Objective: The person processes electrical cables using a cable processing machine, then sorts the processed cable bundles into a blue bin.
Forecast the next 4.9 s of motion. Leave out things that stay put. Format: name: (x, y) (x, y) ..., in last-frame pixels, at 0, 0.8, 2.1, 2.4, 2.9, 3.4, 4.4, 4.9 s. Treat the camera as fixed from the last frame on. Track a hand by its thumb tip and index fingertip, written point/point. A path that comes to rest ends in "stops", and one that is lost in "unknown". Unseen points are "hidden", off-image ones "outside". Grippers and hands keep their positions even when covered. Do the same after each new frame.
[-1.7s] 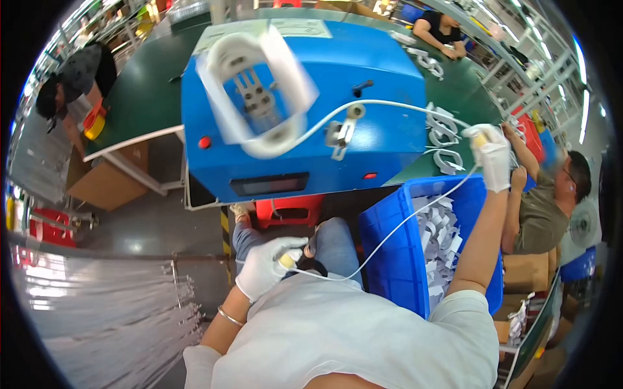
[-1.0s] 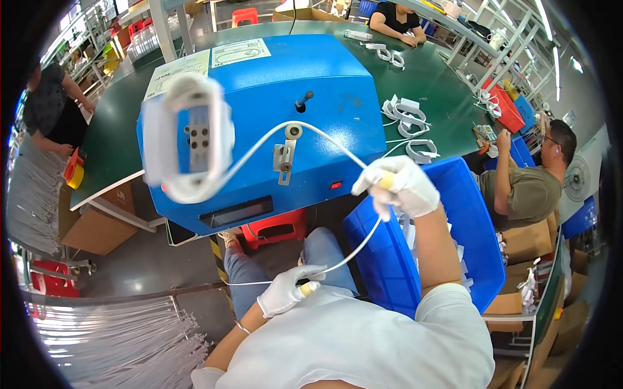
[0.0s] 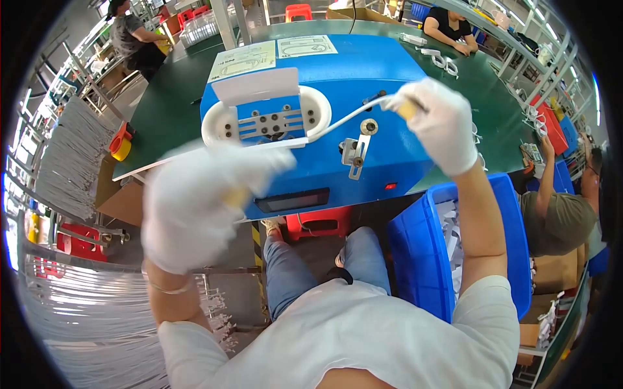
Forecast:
white cable: (317, 131) (311, 101) (331, 85) (331, 85) (327, 84) (292, 83) (338, 47) (338, 47)
white cardboard cable holder: (263, 115) (311, 116) (331, 109) (333, 107) (325, 102) (295, 104) (340, 39) (340, 39)
white cardboard cable holder: hidden hidden hidden hidden hidden hidden (409, 121) (416, 103)
left hand: (239, 181)/(273, 162) (254, 91)/(274, 90) (320, 84)/(327, 68) (320, 83)/(323, 74) (272, 100)/(274, 73) (288, 149)/(296, 120) (288, 291)/(277, 273) (298, 243)/(298, 229)
right hand: (402, 98)/(400, 97) (358, 104)/(343, 94) (373, 90)/(355, 77) (344, 76)/(348, 79) (370, 70)/(341, 78) (321, 93)/(305, 86) (399, 119)/(400, 112) (416, 127)/(408, 120)

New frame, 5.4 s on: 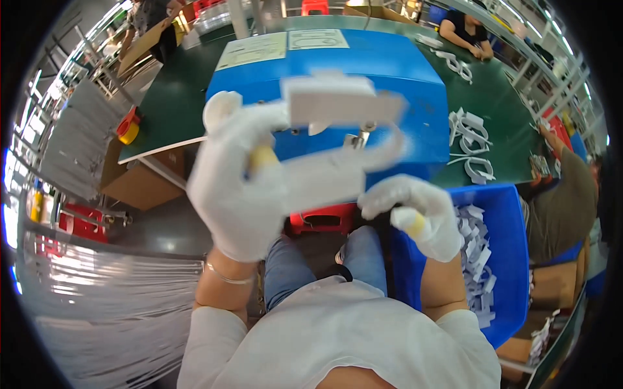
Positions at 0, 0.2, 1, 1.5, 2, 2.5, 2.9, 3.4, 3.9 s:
white cardboard cable holder: (326, 141) (302, 110) (361, 128) (391, 129) stops
white cable: hidden hidden hidden hidden (118, 147) (279, 213) (358, 254) (392, 238) (427, 280)
left hand: (260, 149)/(273, 114) (251, 101)/(251, 78) (318, 155)/(332, 158) (315, 181)/(315, 180) (118, 142)/(134, 135) (358, 276)/(363, 253) (177, 190)/(185, 206) (426, 255)/(426, 263) (332, 119)/(334, 125)
right hand: (384, 218)/(380, 211) (385, 127)/(379, 115) (393, 106)/(398, 92) (472, 168)/(478, 147) (388, 244)/(386, 234) (351, 248)/(340, 223) (490, 270)/(473, 242) (424, 277)/(423, 274) (467, 253)/(460, 254)

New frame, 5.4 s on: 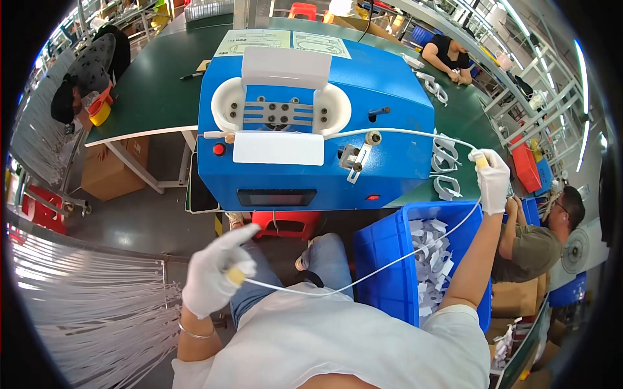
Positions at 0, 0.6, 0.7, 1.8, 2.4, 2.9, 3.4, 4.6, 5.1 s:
white cable: (479, 185) (459, 171) (447, 167) (371, 133) (341, 95) (278, 84) (286, 83) (279, 81) (272, 87)
left hand: (253, 264)/(250, 228) (325, 279)/(332, 267) (323, 279)/(329, 268) (340, 272)/(355, 250) (303, 42)/(315, 53) (222, 71)/(237, 64) (257, 80)/(263, 68) (257, 83)/(263, 71) (203, 148)/(208, 124)
right hand: (478, 151)/(474, 155) (464, 175)/(459, 186) (459, 174)/(453, 185) (409, 156)/(401, 177) (323, 25)/(321, 12) (328, 93)/(315, 80) (301, 53)/(296, 58) (287, 77)/(290, 77) (308, 91)/(295, 76)

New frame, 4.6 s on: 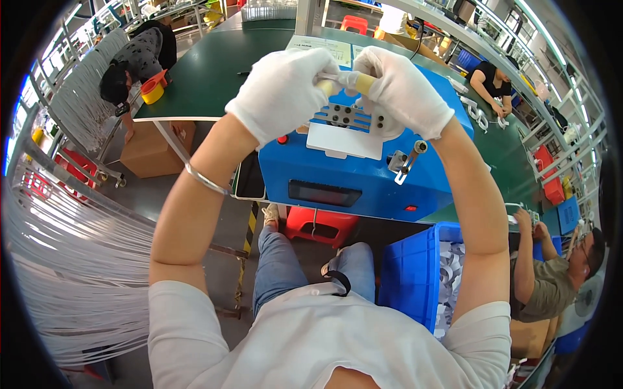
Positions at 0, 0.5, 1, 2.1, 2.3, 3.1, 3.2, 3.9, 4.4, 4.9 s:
white cardboard cable holder: (345, 111) (342, 113) (321, 111) (479, 171) (479, 171) (479, 171) (479, 171) (479, 171) (479, 171) hidden
white cable: (345, 86) (340, 88) (326, 84) (477, 177) (477, 177) (477, 177) (477, 177) (477, 177) (477, 177) hidden
white cardboard cable holder: hidden hidden hidden hidden (447, 258) (450, 212) (456, 182) (346, 107) (337, 108) (346, 108)
left hand: (324, 84)/(330, 75) (272, 131)/(277, 112) (312, 149)/(332, 144) (333, 243)/(319, 187) (333, 236)/(317, 186) (448, 209)/(433, 155) (439, 194)/(431, 130) (282, 92)/(287, 76) (316, 148)/(327, 146) (49, 213)/(35, 232)
right hand: (350, 83)/(351, 85) (368, 97)/(356, 84) (355, 97)/(348, 96) (480, 205)/(481, 203) (440, 257)/(441, 258) (483, 218)/(482, 208) (483, 194)/(481, 186) (394, 108)/(393, 97) (377, 81)/(377, 69) (445, 163)/(440, 119)

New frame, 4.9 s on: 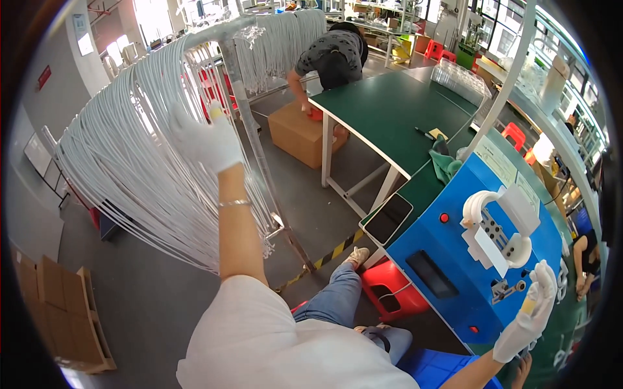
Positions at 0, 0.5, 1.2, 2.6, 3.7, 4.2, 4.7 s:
white cable: hidden (179, 106) (433, 285) (492, 347) (539, 350) (534, 328) (518, 298)
left hand: (210, 105)/(182, 103) (185, 103)/(193, 109) (412, 317)/(430, 280) (462, 202)/(459, 202) (391, 246)/(405, 222) (394, 338)/(406, 335) (381, 336)/(392, 332)
right hand: (525, 304)/(541, 270) (518, 294)/(525, 278) (461, 321)/(451, 321) (508, 342)/(507, 343) (551, 336)/(548, 335) (534, 344)/(528, 346) (522, 327)/(515, 330)

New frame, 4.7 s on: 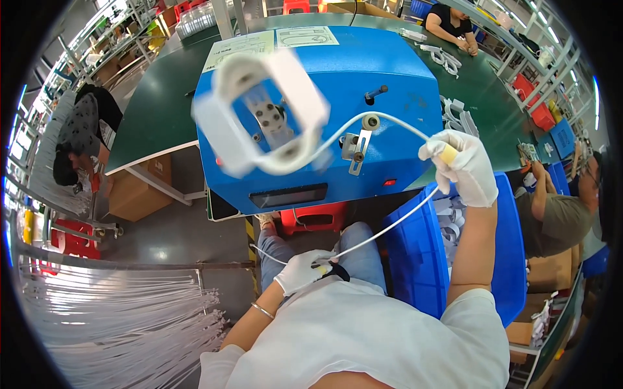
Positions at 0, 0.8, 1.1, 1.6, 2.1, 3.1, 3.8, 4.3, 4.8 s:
white cardboard cable holder: (261, 112) (261, 112) (261, 112) (291, 139) (273, 111) (260, 110) (259, 110) (255, 132) (492, 134)
white cable: (399, 122) (347, 167) (348, 130) (285, 119) (266, 84) (248, 83) (246, 86) (268, 61) (487, 139)
left hand: (328, 268)/(333, 255) (325, 268)/(339, 252) (314, 96)/(334, 97) (226, 114)/(239, 111) (244, 95)/(246, 84) (238, 84)/(238, 78) (186, 155)/(187, 131) (201, 246)/(244, 136) (289, 249)/(278, 198)
right hand: (431, 146)/(428, 155) (414, 146)/(412, 146) (336, 64)/(334, 51) (328, 103)/(319, 96) (288, 68)/(280, 59) (259, 68)/(272, 67) (280, 94)/(274, 75) (296, 69)/(275, 59) (481, 156)/(483, 152)

